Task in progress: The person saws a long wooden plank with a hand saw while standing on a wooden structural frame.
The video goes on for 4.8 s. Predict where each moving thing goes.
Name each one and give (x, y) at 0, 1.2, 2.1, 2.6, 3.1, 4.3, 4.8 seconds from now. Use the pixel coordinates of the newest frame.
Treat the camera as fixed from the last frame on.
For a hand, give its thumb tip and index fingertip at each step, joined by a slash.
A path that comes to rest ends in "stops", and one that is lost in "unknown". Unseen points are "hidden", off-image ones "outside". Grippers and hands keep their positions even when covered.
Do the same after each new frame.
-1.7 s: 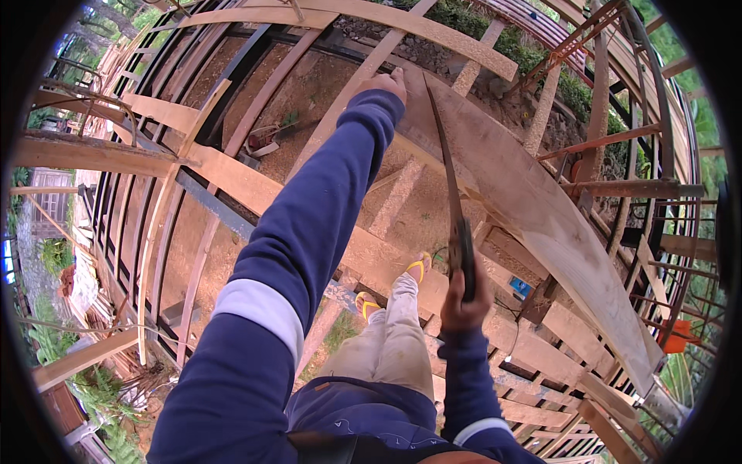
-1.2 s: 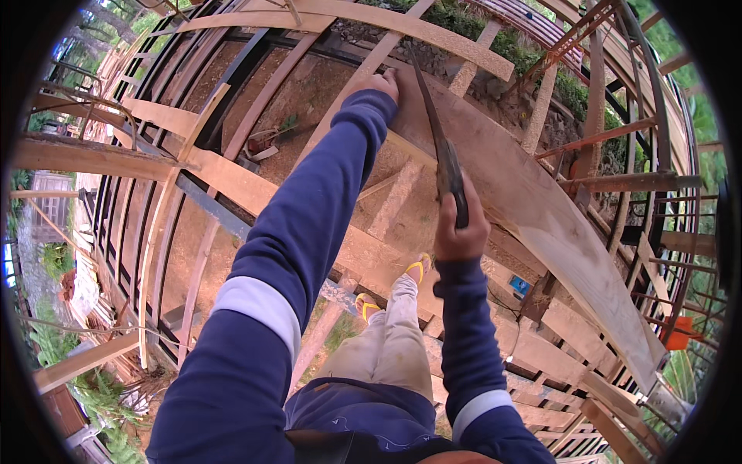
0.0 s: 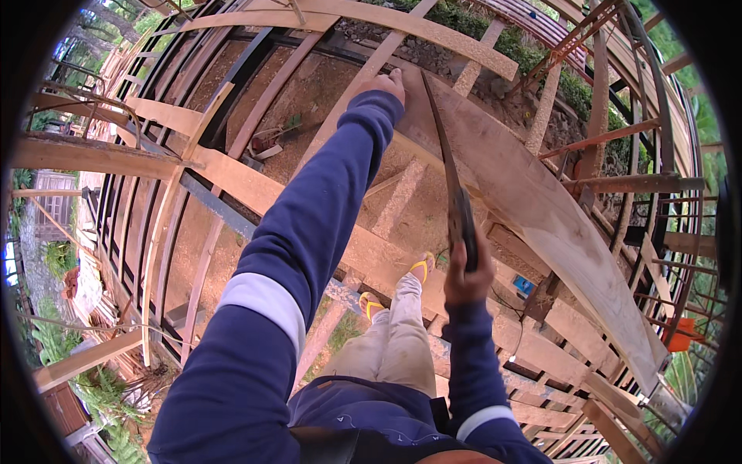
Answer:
hand saw with black handle: (453, 188) (455, 227) (453, 192) (441, 144) (445, 161) (445, 146) (433, 140)
long wide wooden plank: (531, 200) (530, 197) (531, 202) (530, 202) (534, 207) (515, 192) (526, 196)
right hand: (457, 251)/(469, 227) (462, 281)/(470, 257) (459, 254)/(470, 230) (455, 210)/(464, 189) (453, 222)/(462, 201) (457, 208)/(468, 192) (449, 209)/(457, 189)

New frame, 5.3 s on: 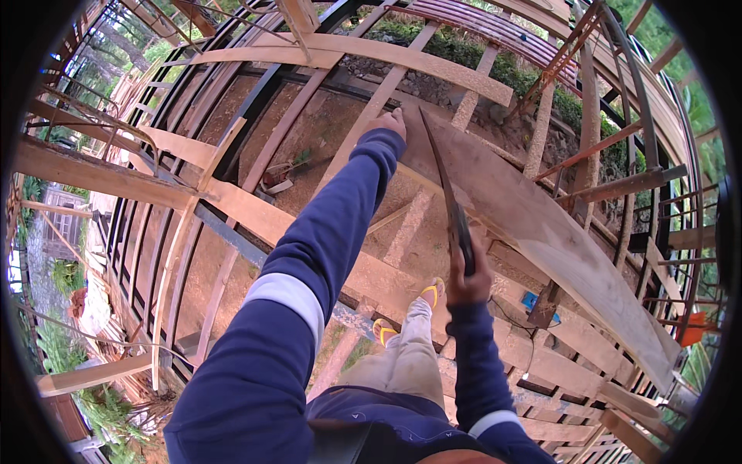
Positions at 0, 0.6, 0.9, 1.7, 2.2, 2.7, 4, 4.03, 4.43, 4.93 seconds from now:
hand saw with black handle: (452, 203) (462, 240) (452, 228) (452, 214) (458, 253) (462, 243) (473, 271) (473, 281) (496, 352) (570, 276)
long wide wooden plank: (533, 220) (534, 217) (526, 213) (523, 217) (519, 211) (526, 211) (563, 236) (560, 238) (617, 292) (617, 292)
left hand: (396, 106)/(389, 122) (399, 105)/(393, 119) (394, 111)/(389, 123) (394, 104)/(390, 117) (395, 103)/(390, 115) (398, 103)/(392, 117) (407, 106)/(401, 120) (404, 108)/(398, 121) (412, 120)/(397, 100) (417, 262)/(427, 247)
right hand: (460, 254)/(470, 233) (467, 290)/(478, 269) (462, 280)/(470, 259) (462, 261)/(471, 240) (466, 301)/(474, 280) (468, 286)/(478, 265) (477, 344)/(489, 325) (479, 355)/(491, 336) (499, 385)/(512, 368) (591, 355)/(592, 329)

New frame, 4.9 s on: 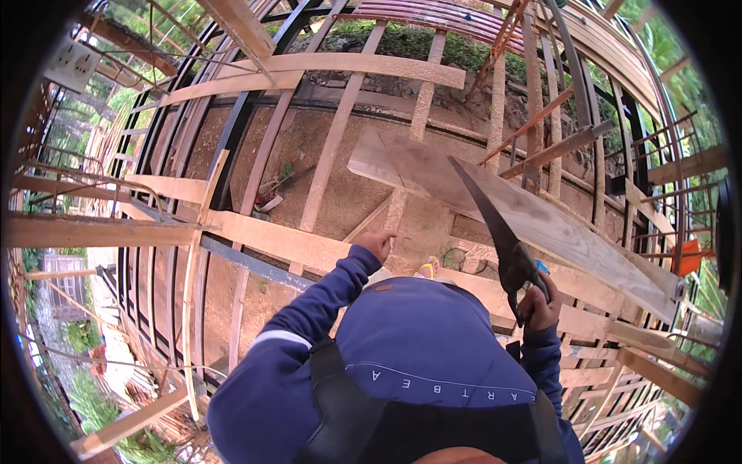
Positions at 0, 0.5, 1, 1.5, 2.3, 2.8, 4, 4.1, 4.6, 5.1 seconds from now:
hand saw with black handle: (501, 232) (460, 212) (464, 225) (458, 214) (378, 232) (392, 234) (478, 200) (475, 200) (406, 175) (397, 171)
long wide wooden plank: (522, 218) (522, 218) (522, 218) (522, 218) (522, 218) (522, 218) (522, 218) (522, 218) (481, 183) (466, 159)
left hand: (392, 246)/(397, 233) (416, 205)/(426, 189) (425, 223)/(430, 218) (419, 220)/(425, 215) (251, 250)/(263, 247) (254, 245)/(268, 243) (399, 183)/(390, 156) (415, 217)/(418, 196) (354, 133)/(350, 145) (361, 132)/(360, 151)
right hand: (532, 287)/(532, 268) (519, 262)/(493, 246) (532, 271)/(505, 255) (532, 263)/(510, 255) (468, 218)/(450, 233) (465, 223)/(445, 227) (493, 247)/(502, 226) (485, 248)/(495, 227) (424, 221)/(432, 197) (412, 212)/(422, 192)

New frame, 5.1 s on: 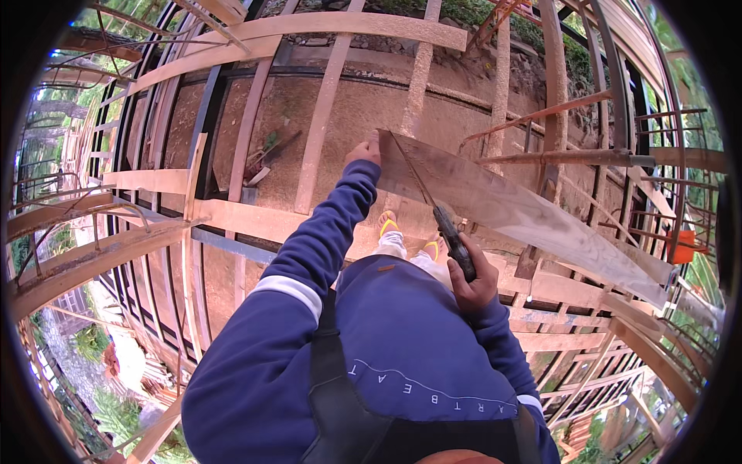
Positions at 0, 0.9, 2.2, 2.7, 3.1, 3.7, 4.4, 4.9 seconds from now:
hand saw with black handle: (434, 206) (428, 211) (439, 231) (432, 202) (430, 197) (440, 234) (431, 196) (435, 199)
long wide wooden plank: (519, 211) (528, 226) (500, 237) (488, 239) (482, 233) (484, 230) (490, 232) (492, 234)
left hand: (374, 129)/(371, 147) (370, 128)/(363, 143) (377, 127)/(364, 132) (380, 126)/(369, 132) stops
right hand: (452, 261)/(463, 234) (445, 251)/(446, 226) (453, 270)/(456, 252) (450, 239)/(450, 220) (450, 234)/(451, 214) (458, 270)/(458, 252) (448, 239)/(449, 220) (450, 243)/(451, 223)

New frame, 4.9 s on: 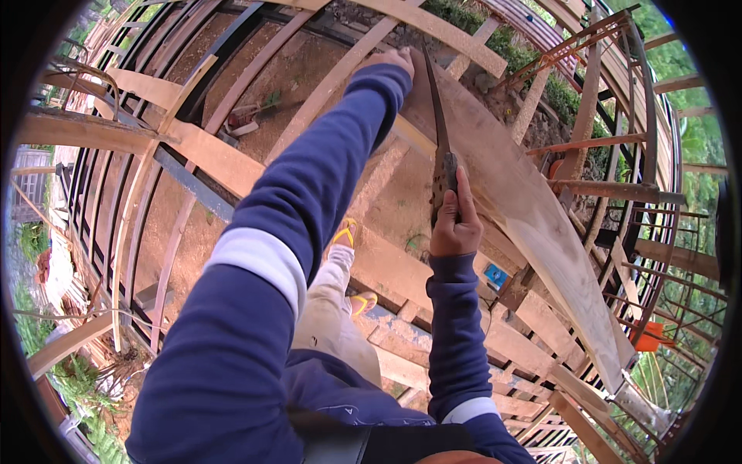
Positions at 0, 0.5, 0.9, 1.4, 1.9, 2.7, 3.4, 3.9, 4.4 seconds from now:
hand saw with black handle: (443, 145) (437, 183) (435, 167) (437, 215) (444, 211) (440, 217) (435, 136) (437, 174) (441, 226)
right hand: (445, 210)/(453, 185) (446, 239)/(456, 214) (447, 229)/(455, 204) (445, 272)/(452, 248) (451, 257)/(459, 233) (452, 264)/(463, 236) (449, 190)/(457, 168) (450, 231)/(460, 204) (448, 272)/(458, 247)

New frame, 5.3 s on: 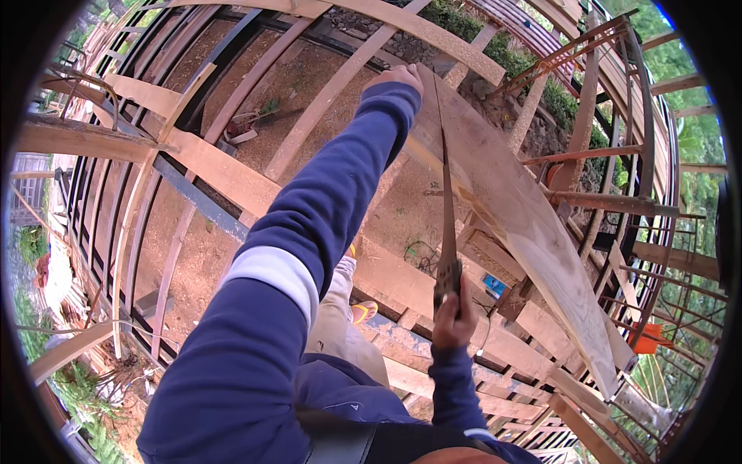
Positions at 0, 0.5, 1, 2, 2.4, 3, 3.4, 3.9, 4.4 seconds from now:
hand saw with black handle: (449, 238) (446, 198) (456, 159) (450, 187) (447, 165) (450, 256) (523, 267) (560, 189) (567, 221)
long wide wooden plank: (524, 206) (521, 206) (528, 211) (522, 206) (524, 208) (528, 210) (538, 226) (523, 197) (489, 98)
left hand: (408, 62)/(399, 75) (413, 60)/(404, 73) (415, 59)/(405, 71) (409, 63)/(398, 75) (410, 60)/(399, 71) (414, 64)/(403, 78) (406, 62)/(391, 79) (408, 65)/(396, 85) (421, 71)/(404, 75)
right hand: (455, 274)/(464, 251) (455, 246)/(463, 223) (455, 223)/(464, 201) (457, 242)/(466, 218) (459, 215)/(469, 190) (455, 311)/(465, 289) (514, 338)/(533, 316) (541, 235)/(562, 217) (535, 246)/(559, 240)

